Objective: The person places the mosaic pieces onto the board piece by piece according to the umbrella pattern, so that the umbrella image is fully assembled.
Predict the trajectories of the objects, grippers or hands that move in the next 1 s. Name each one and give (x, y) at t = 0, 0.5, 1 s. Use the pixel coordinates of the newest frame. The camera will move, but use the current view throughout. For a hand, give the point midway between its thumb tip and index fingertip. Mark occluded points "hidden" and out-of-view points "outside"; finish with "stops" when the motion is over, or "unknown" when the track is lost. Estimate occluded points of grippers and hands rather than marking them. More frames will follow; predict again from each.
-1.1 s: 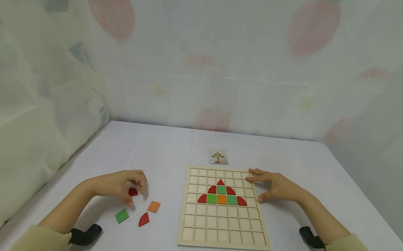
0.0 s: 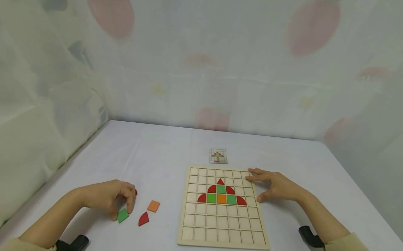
green square tile: (123, 215) (125, 213) (140, 204)
left hand: (114, 219) (117, 216) (134, 206)

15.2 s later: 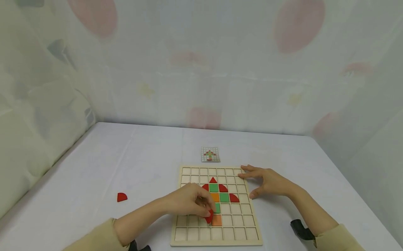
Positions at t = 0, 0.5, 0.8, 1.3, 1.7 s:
red quarter-circle tile: (210, 216) (217, 229) (218, 231) stops
left hand: (207, 215) (215, 227) (216, 229) (215, 233) unknown

